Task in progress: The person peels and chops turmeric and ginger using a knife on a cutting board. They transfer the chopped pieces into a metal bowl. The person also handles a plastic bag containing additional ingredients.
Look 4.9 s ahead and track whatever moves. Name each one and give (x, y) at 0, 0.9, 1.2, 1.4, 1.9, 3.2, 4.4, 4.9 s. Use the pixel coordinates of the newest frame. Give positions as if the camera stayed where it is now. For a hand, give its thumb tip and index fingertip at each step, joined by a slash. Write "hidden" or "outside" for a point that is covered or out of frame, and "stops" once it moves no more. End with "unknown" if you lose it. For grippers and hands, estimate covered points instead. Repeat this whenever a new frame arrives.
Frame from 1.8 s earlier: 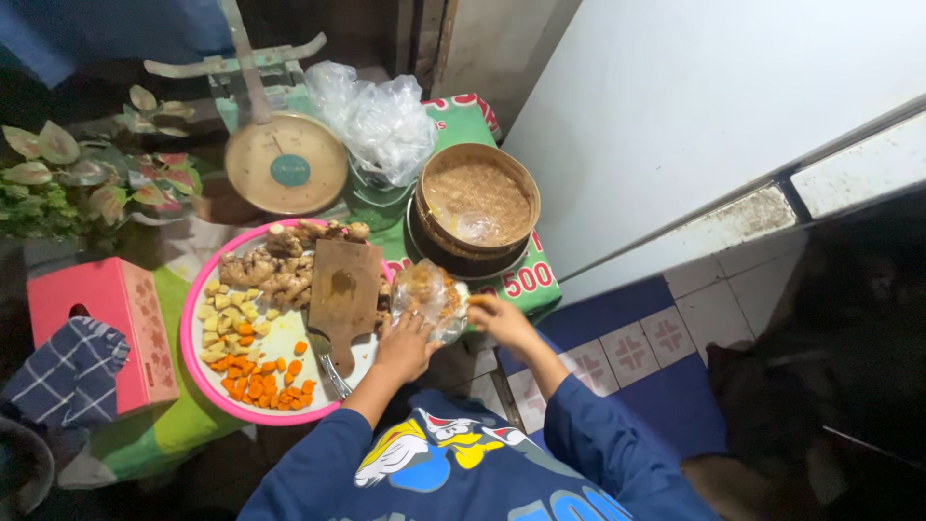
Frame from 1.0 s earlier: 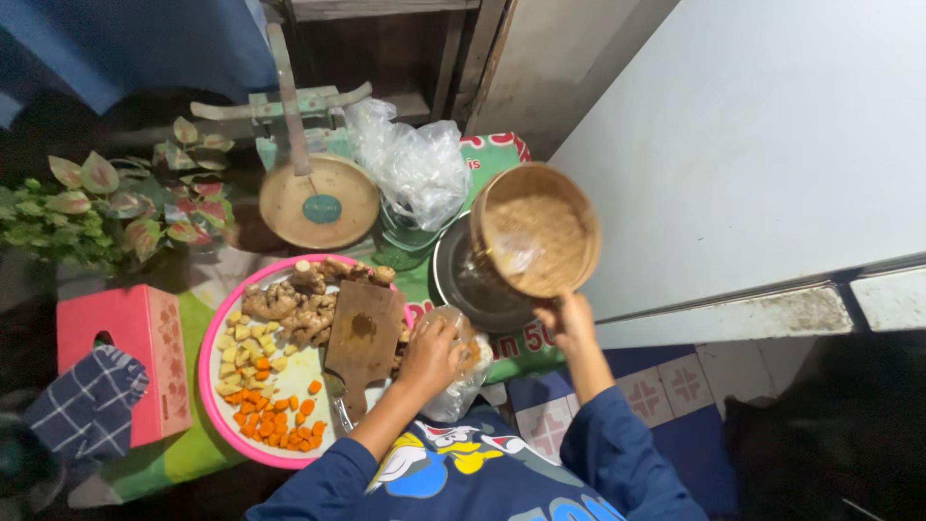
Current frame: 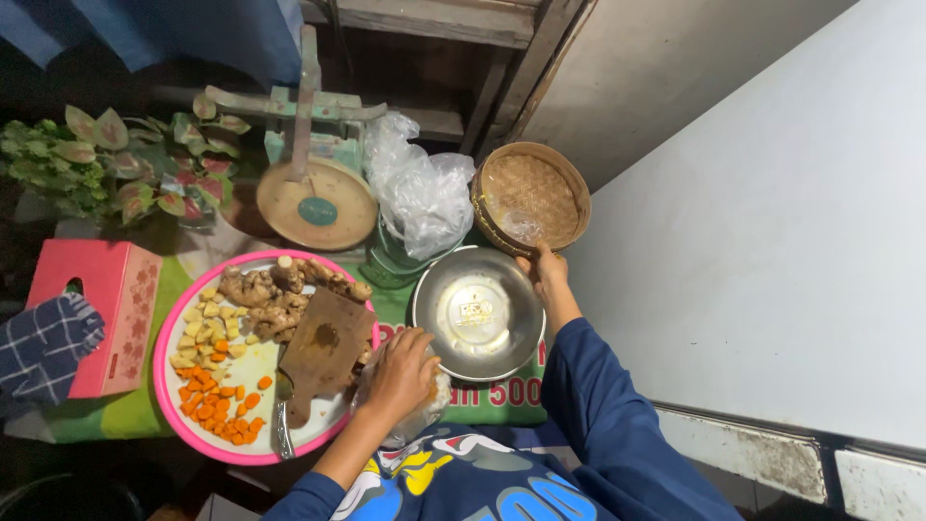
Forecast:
round woven bamboo basket: (531, 198) (519, 180) stops
metal bowl: (477, 313) (481, 311) (444, 306) (378, 289) (145, 359) (163, 344) (294, 288) (244, 301)
wooden cutting board: (326, 344) (326, 344) (326, 344) (326, 344) (326, 344) (473, 218) (516, 211) (530, 218)
clear plastic bag of peels: (412, 394) (388, 384) (387, 396) (418, 361) stops
left hand: (436, 360)/(430, 336) (428, 380)/(423, 358) (386, 367)/(348, 338) (325, 366)/(331, 350) (113, 456)/(109, 443) (132, 423)/(115, 407) (261, 349)/(253, 332) (216, 376)/(206, 358)
right hand: (541, 238)/(534, 244) (533, 323)/(546, 318) (525, 314)/(521, 298) (452, 306)/(460, 296) (295, 383)/(293, 384) (440, 284)/(456, 270) (532, 217)/(521, 222) (505, 259)/(505, 254)

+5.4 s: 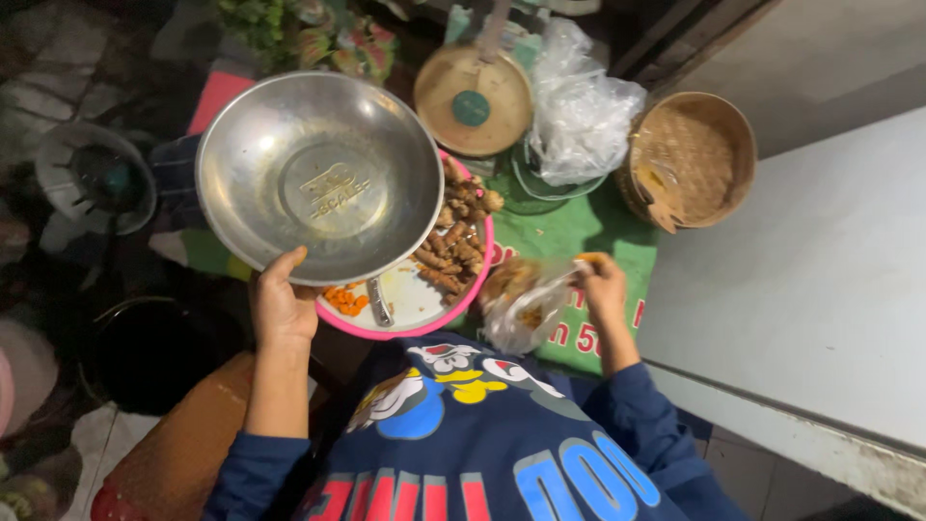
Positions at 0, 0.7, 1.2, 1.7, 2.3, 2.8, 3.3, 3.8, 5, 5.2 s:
metal bowl: (320, 178) (241, 166) (236, 161) (230, 143) (371, 210) (431, 224) (419, 226) stops
clear plastic bag of peels: (527, 301) (580, 240) stops
metal knife: (378, 300) (378, 300) (379, 243) (457, 218) hidden hidden hidden hidden hidden hidden
chopped orange turmeric pieces: (344, 300) (344, 300) (344, 300) (344, 300) (344, 300) (344, 300) (344, 300) (327, 295) (311, 256) (358, 239)
left hand: (299, 252)/(289, 231) (231, 254)/(205, 230) (188, 230)/(177, 208) (171, 208)/(160, 188) (292, 226)/(302, 222) (293, 250)/(286, 237) (299, 283)/(306, 254) (294, 260)/(299, 246) (293, 250)/(299, 222) (339, 236)/(345, 207)
right hand: (581, 264)/(577, 259) (459, 262)/(464, 248) (377, 285)/(384, 250) (441, 252)/(453, 229) (420, 263)/(432, 251) (472, 273)/(481, 275) (426, 273)/(444, 260) (339, 316)/(360, 306) (279, 254)/(305, 218) (332, 247)/(361, 214)

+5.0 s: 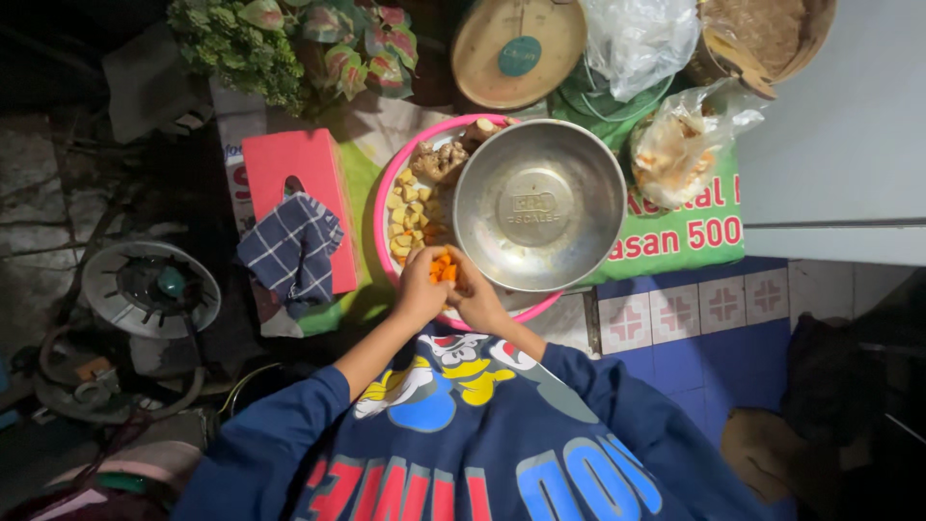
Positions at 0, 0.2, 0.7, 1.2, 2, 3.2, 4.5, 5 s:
metal bowl: (540, 204) (540, 204) (540, 204) (524, 209) (537, 204) (648, 229) (679, 209) (652, 206)
chopped orange turmeric pieces: (444, 269) (484, 237) (508, 225) (619, 204) stops
left hand: (448, 280)/(442, 252) (488, 252)/(482, 221) (492, 228)/(499, 202) (444, 225)/(425, 199) (449, 216)/(444, 193) (505, 236)/(503, 222) (438, 269)/(429, 256) (408, 290)/(405, 270)
right hand: (442, 290)/(446, 246) (482, 263)/(494, 218) (512, 245)/(515, 204) (590, 227)/(614, 205) (604, 222)/(606, 211) (688, 275)/(693, 267) (685, 234)/(700, 218) (468, 270)/(451, 250)

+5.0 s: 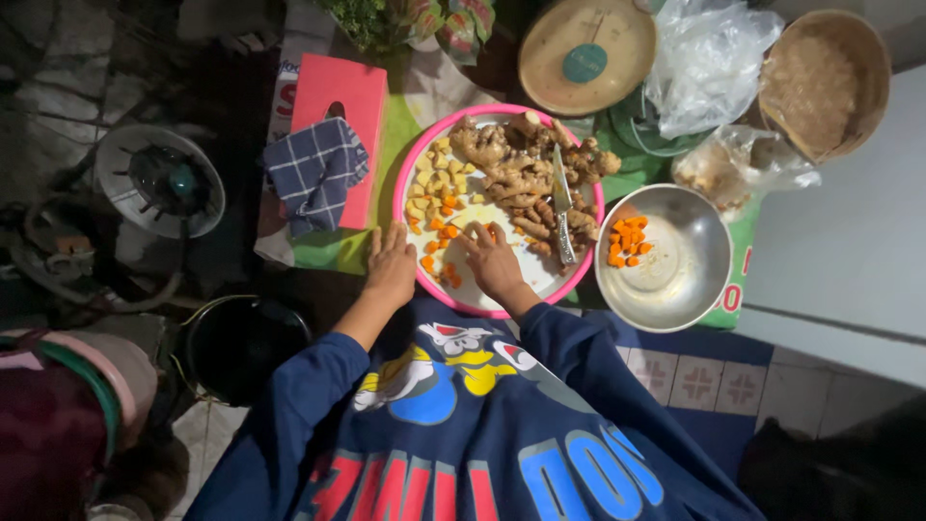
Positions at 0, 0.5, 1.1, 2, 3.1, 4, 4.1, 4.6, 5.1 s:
left hand: (407, 266)/(408, 246) (441, 263)/(442, 260) (440, 251)/(444, 242) (446, 229)/(452, 217) (418, 235)/(422, 226) (441, 240)/(440, 234) (431, 238)/(436, 228) (407, 228)/(408, 225) (420, 234)/(419, 231)
right hand: (470, 262)/(459, 238) (439, 290)/(439, 270) (486, 269)/(477, 261) (635, 258)/(628, 257) (451, 257)/(442, 240) (477, 231)/(473, 229) (467, 224)/(466, 218) (441, 223)/(439, 215) (458, 241)/(453, 229)

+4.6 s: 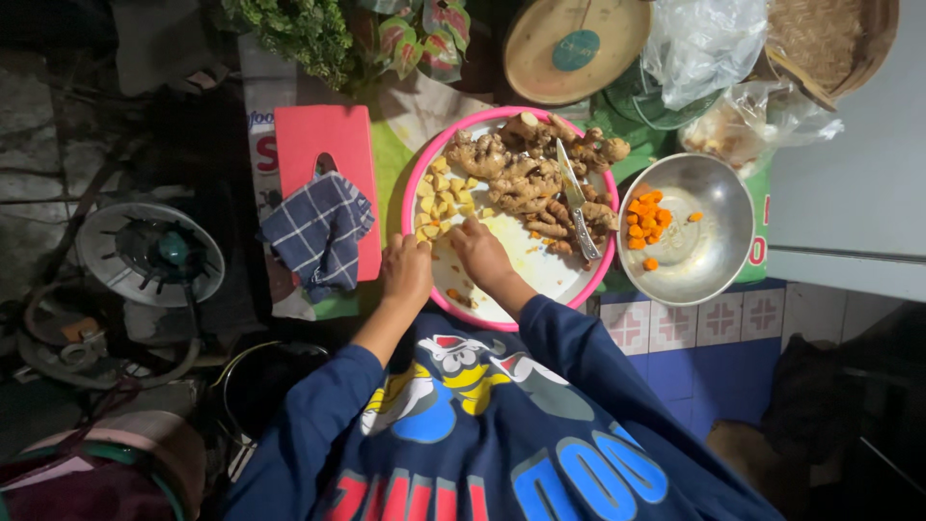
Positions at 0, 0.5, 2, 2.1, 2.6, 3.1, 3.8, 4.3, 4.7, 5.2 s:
left hand: (424, 256)/(423, 252) (436, 257)/(433, 252) (436, 268)/(446, 260) (444, 283)/(447, 281) (449, 281)/(449, 280) (451, 258)/(450, 252) (484, 259)/(478, 256) (482, 275)/(483, 266) (460, 267)/(461, 258) (445, 244)/(445, 241)
right hand: (457, 245)/(453, 237) (477, 259)/(470, 250) (479, 250)/(473, 231) (475, 250)/(467, 222) (458, 247)/(456, 229) (522, 241)/(512, 250) (515, 263)/(508, 263) (633, 242)/(623, 244) (673, 238)/(655, 234) (625, 261)/(611, 258)

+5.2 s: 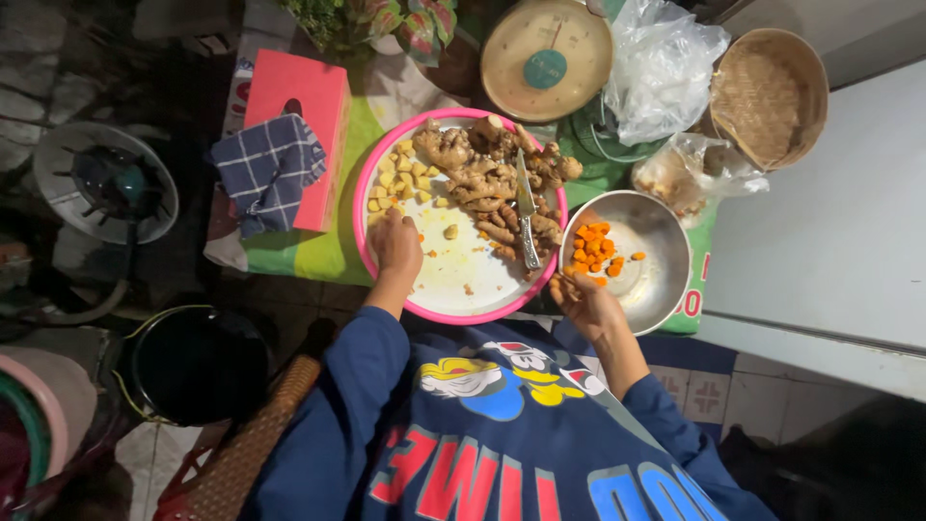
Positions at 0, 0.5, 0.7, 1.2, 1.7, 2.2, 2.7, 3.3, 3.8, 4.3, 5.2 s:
left hand: (406, 230)/(407, 227) (520, 282)/(527, 268) (523, 273)/(530, 257) (568, 285)/(573, 279) (577, 280)/(592, 271) (553, 276)/(555, 266) (556, 276)/(553, 267) (469, 253)/(473, 236) (406, 254)/(412, 231) (409, 257)/(415, 247) (526, 265)/(541, 262)
right hand: (578, 275)/(565, 271) (527, 255)/(511, 259) (552, 259)/(540, 259) (607, 282)/(608, 272) (598, 312)/(611, 294) (617, 284)/(621, 260) (620, 275)/(627, 274) (570, 252)/(571, 242) (452, 237)/(446, 226) (424, 235)/(422, 220) (600, 274)/(602, 274)

